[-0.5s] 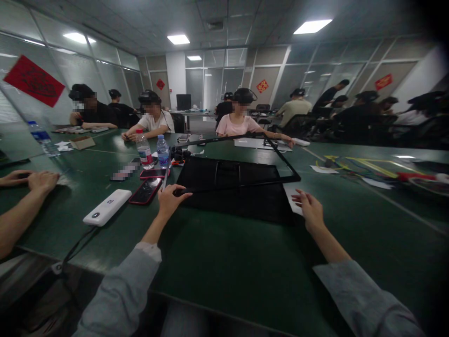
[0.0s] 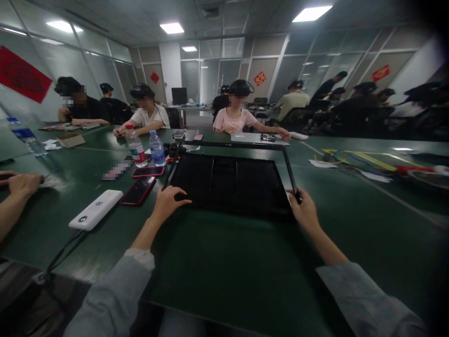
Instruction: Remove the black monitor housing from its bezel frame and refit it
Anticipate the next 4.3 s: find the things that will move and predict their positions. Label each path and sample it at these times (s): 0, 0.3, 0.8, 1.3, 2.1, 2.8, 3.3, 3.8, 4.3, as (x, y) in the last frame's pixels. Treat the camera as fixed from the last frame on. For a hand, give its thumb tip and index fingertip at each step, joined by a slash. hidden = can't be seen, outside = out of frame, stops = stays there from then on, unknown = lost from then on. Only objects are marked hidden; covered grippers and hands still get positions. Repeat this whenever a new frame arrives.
black rectangular bezel frame: (230, 172) (230, 176) (227, 180) (228, 182) (227, 183) (221, 185) stops
black monitor housing panel: (229, 182) (229, 182) (229, 182) (229, 182) (226, 186) (221, 188) stops
left hand: (191, 201)/(186, 195) (189, 204)/(185, 198) (189, 204)/(185, 199) (173, 187)/(169, 180) (169, 191)/(170, 185) (167, 186)/(163, 188) (167, 187)/(164, 189) (164, 183)/(162, 179) (182, 194)/(182, 186)
right hand: (289, 195)/(288, 190) (287, 198)/(286, 192) (285, 200)/(283, 193) (284, 200)/(284, 194) (284, 199)/(283, 193) (281, 200)/(280, 188) (282, 198)/(281, 188) (289, 195)/(288, 183) (262, 204)/(256, 194)

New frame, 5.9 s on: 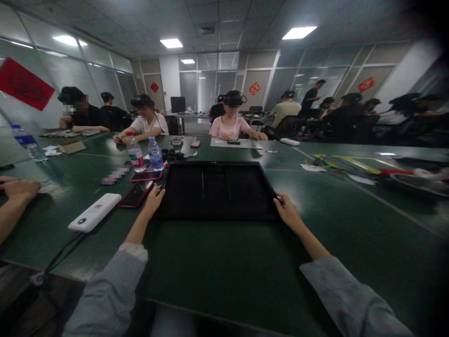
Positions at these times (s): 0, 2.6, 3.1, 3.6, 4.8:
black rectangular bezel frame: (217, 189) (317, 160) (222, 184) (220, 195) (218, 199)
black monitor housing panel: (217, 190) (361, 203) stops
right hand: (274, 199)/(274, 193) (314, 198)/(336, 181) (279, 192)/(285, 183) (271, 203)/(270, 194) (273, 205)/(270, 196)

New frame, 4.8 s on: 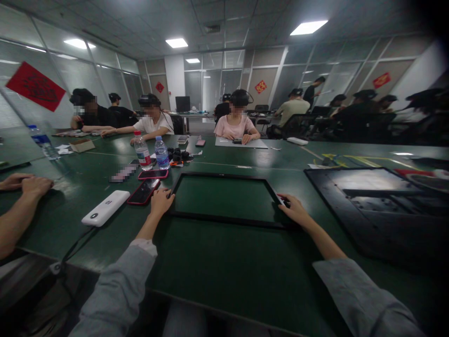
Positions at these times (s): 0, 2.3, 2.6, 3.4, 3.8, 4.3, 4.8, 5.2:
black rectangular bezel frame: (224, 198) (228, 158) (231, 158) (229, 180) (226, 181) (227, 183) (224, 182) (223, 185)
black monitor housing panel: (377, 204) hidden (239, 187) (227, 182) (227, 182) (227, 183) (223, 182) (222, 184)
left hand: (174, 194)/(173, 191) (184, 193)/(181, 192) (184, 192)/(180, 190) (190, 202)/(187, 196) (190, 201)/(186, 194) (176, 188)/(174, 184) (175, 188)/(173, 185) (173, 188)/(170, 186)

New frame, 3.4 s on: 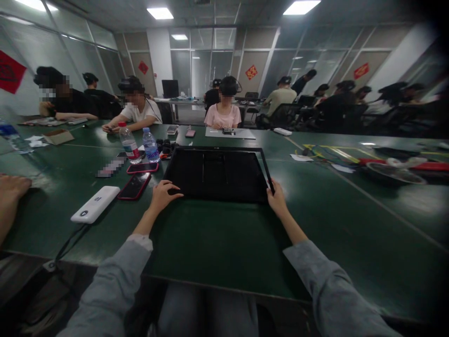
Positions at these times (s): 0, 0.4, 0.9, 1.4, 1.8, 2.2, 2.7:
black rectangular bezel frame: (218, 172) (215, 173) (216, 175) (213, 175) (213, 177) (214, 182) (214, 182)
black monitor housing panel: (217, 174) (217, 174) (216, 176) (212, 175) (212, 177) (213, 183) (213, 183)
left hand: (181, 195)/(178, 189) (181, 194)/(178, 187) (167, 182)/(165, 177) (165, 182)/(164, 179) (164, 182)/(161, 180) (162, 182)/(161, 184) (163, 183)/(161, 185)

